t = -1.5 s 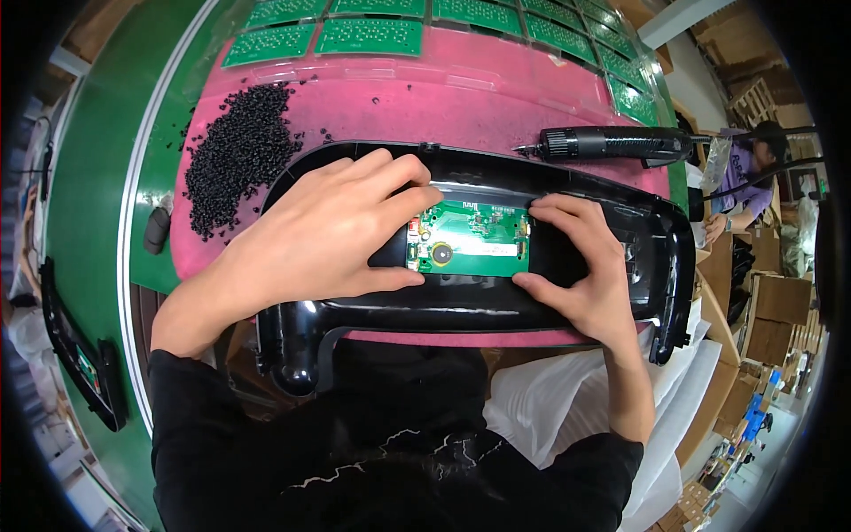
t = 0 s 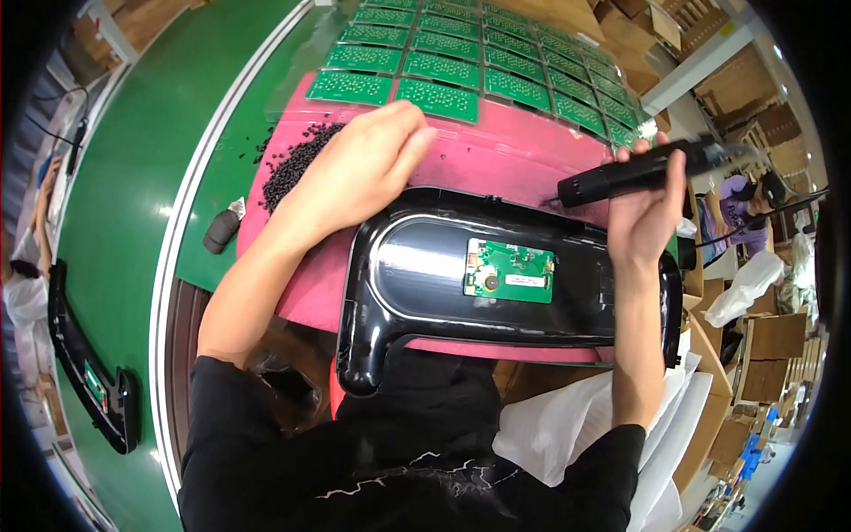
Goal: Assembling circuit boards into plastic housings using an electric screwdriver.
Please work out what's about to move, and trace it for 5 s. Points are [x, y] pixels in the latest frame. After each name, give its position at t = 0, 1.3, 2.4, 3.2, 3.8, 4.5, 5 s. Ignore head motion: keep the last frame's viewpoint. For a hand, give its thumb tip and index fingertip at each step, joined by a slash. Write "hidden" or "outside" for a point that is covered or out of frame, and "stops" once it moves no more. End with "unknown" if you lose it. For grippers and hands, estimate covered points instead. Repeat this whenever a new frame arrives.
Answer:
black electric screwdriver: [636, 173] [681, 266] [657, 234] [620, 240] [593, 191] [624, 258] [604, 263]
left hand: [428, 142]/[412, 142] [463, 250]/[461, 238] [456, 285]/[460, 268] [452, 255]/[446, 243] [455, 248]/[448, 229] [457, 270]/[456, 241] [458, 220]/[444, 212]
right hand: [679, 157]/[652, 135] [776, 310]/[708, 193] [723, 216]/[642, 161] [747, 305]/[633, 160] [618, 153]/[525, 136] [795, 306]/[682, 162] [711, 346]/[580, 179]

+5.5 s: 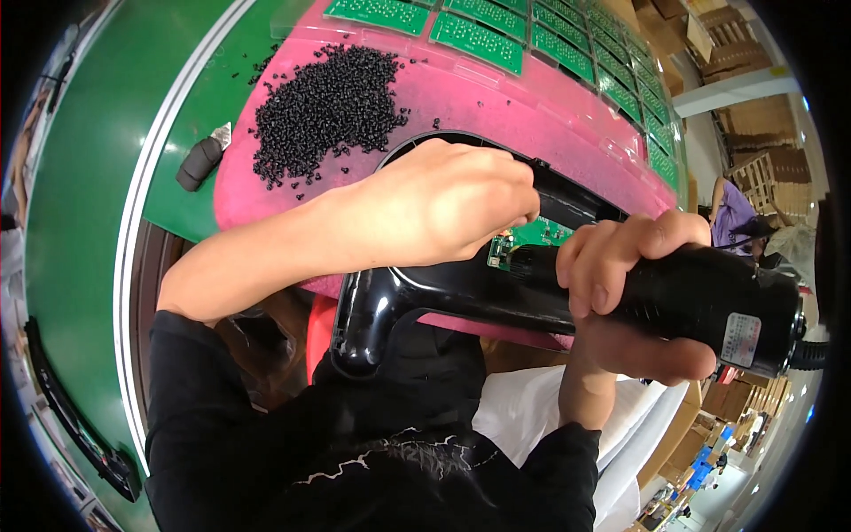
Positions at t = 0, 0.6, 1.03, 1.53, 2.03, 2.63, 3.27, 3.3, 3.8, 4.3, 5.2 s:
black plastic housing: [505, 279] [505, 279] [505, 279] [505, 279] [510, 259] outside [95, 91] [101, 91] [38, 337] stops
green circuit board: [535, 235] [535, 235] [535, 235] [535, 235] [496, 254] [206, 42] hidden hidden hidden hidden hidden
black electric screwdriver: [658, 293] [698, 339] [699, 311] [702, 286] [654, 191] stops
white foam wrapping sheets: [558, 419] [558, 419] [558, 419] [558, 419] [558, 419] [558, 419] [620, 429] [623, 433] [659, 474] [591, 439] outside
left hand: [516, 227]/[518, 211] [516, 283]/[552, 232] [474, 264]/[538, 200] [494, 261]/[542, 203] [462, 182]/[447, 163] [99, 138]/[112, 144] [42, 168]/[56, 145] [44, 165]/[59, 141] [186, 124]/[203, 73] [367, 307]/[385, 299] [531, 351]/[547, 355]
right hand: [709, 414]/[657, 231] [754, 453]/[771, 318] [747, 357]/[707, 265] [744, 306]/[694, 242] [716, 293]/[731, 271] [609, 396]/[633, 404] [620, 395]/[618, 394] [621, 396]/[619, 395] unknown

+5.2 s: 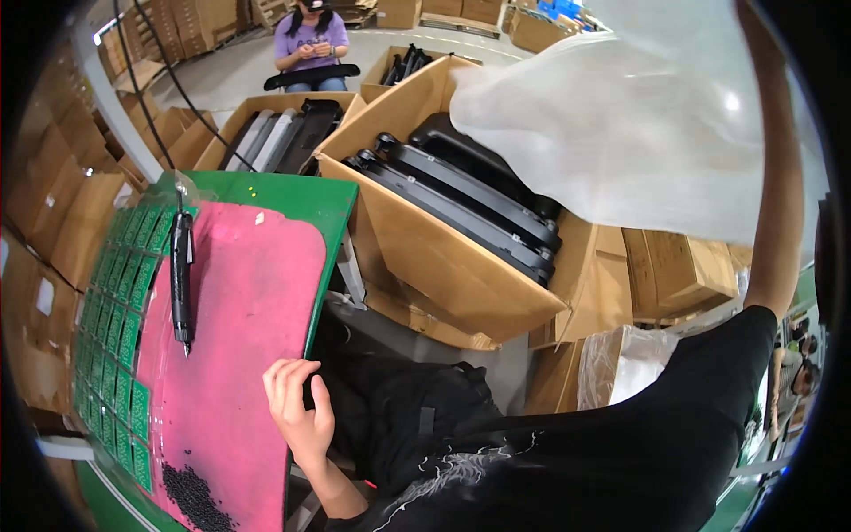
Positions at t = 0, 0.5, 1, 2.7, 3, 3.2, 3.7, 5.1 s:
white foam wrapping sheets: [678, 317] [731, 352] [629, 446] hidden hidden hidden hidden hidden
black plastic housing: [481, 160] [481, 160] [481, 160] [537, 78] [385, 198] [302, 342] [263, 392] [247, 433]
green circuit board: [127, 338] [127, 338] [127, 338] [127, 338] [127, 338] [127, 338] [127, 338] [197, 393]
left hand: [316, 380]/[314, 369] [305, 380]/[309, 372] [288, 345]/[291, 338] [427, 355]/[376, 304] [358, 404]/[277, 348] [263, 490]/[227, 450] [216, 437]/[189, 424] [204, 451]/[157, 435]

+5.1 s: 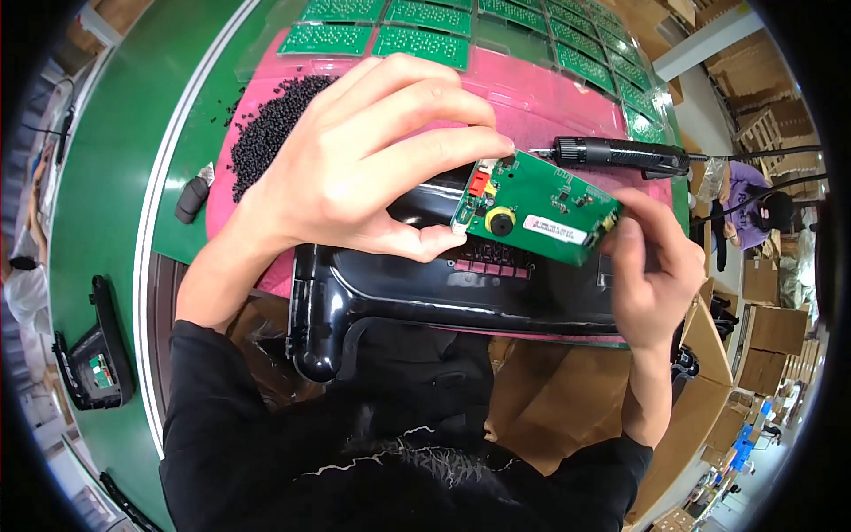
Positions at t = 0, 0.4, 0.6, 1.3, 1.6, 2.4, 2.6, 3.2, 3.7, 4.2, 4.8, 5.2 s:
black electric screwdriver: [618, 156] [618, 156] [618, 156] [618, 156] [618, 156] [618, 156] [617, 136] [607, 157] [632, 246] [633, 260] [603, 240] [606, 222]
green circuit board: [537, 206] [495, 280] [484, 262] [465, 238] [460, 235] stops
left hand: [456, 219]/[489, 138] [417, 279]/[456, 213] [402, 270]/[434, 211] [389, 251]/[409, 201] [383, 249]/[405, 196] [335, 138]/[345, 114] [336, 139]/[346, 121] [401, 156]/[415, 138] [410, 165]/[409, 139] [420, 199]/[435, 156] [421, 184]/[430, 148] [405, 160]/[413, 138]
right hand: [624, 219]/[618, 199] [537, 342]/[571, 259] [531, 307]/[551, 245] [517, 278]/[530, 222] [513, 275]/[525, 220] [700, 172]/[692, 164] [680, 117]/[677, 114] [716, 139]/[629, 49] [782, 384]/[768, 204] [772, 441]/[789, 263] [762, 429]/[751, 194] [782, 363]/[711, 107]

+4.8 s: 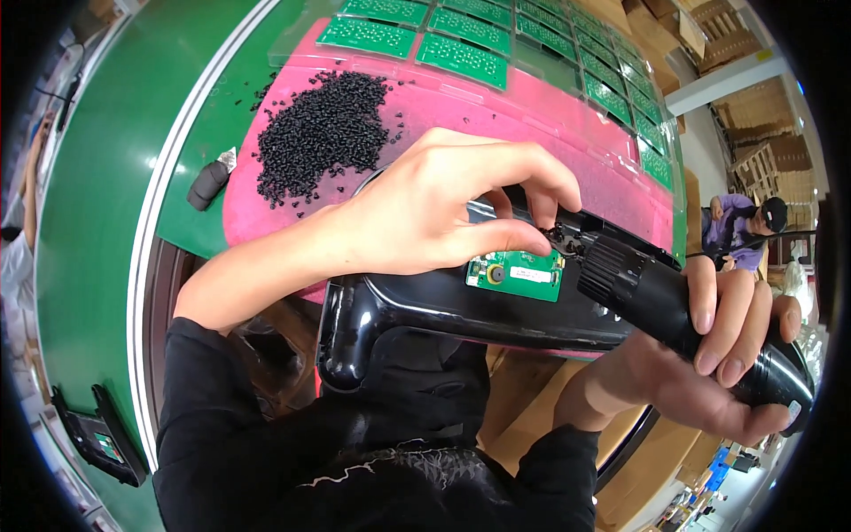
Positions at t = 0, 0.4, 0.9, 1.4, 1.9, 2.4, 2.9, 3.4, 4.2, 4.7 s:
black electric screwdriver: [685, 317] [697, 288] [706, 236] [669, 217] [670, 298] [658, 292] [616, 235] [592, 211] [620, 224] [632, 279]
left hand: [537, 243]/[555, 210] [507, 206]/[531, 192] [502, 252]/[514, 238] [468, 254]/[480, 243] [504, 260]/[509, 243] [506, 255]/[513, 241] [490, 216]/[476, 201] [478, 218]/[468, 203] [486, 228]/[478, 210] [484, 236]/[479, 216]
right hand: [768, 438]/[785, 329] [781, 414]/[785, 279] [775, 270]/[717, 203] [744, 235]/[675, 190] [774, 417]/[770, 313] [758, 438]/[763, 309] [757, 311]/[687, 198] [746, 249]/[649, 164] [733, 226]/[637, 161] [753, 368]/[718, 262]

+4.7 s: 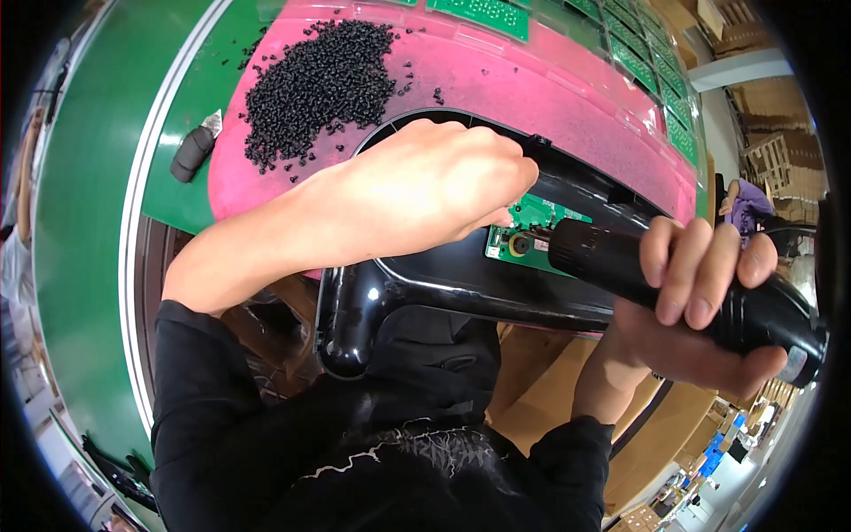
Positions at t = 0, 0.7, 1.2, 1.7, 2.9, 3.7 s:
black electric screwdriver: [678, 286] [700, 334] [697, 306] [705, 282] [670, 299] [660, 228]
black plastic housing: [512, 266] [512, 266] [512, 266] [512, 266] [512, 266] [521, 251]
left hand: [504, 207]/[499, 184] [540, 196]/[542, 192] [522, 212]/[526, 200] [527, 226]/[526, 213] [525, 208]/[538, 198] [502, 158]/[511, 130]
right hand: [771, 392]/[756, 271] [755, 456]/[773, 333] [757, 363]/[727, 279] [748, 372]/[713, 259] [739, 426]/[712, 274] [764, 209]/[720, 172]

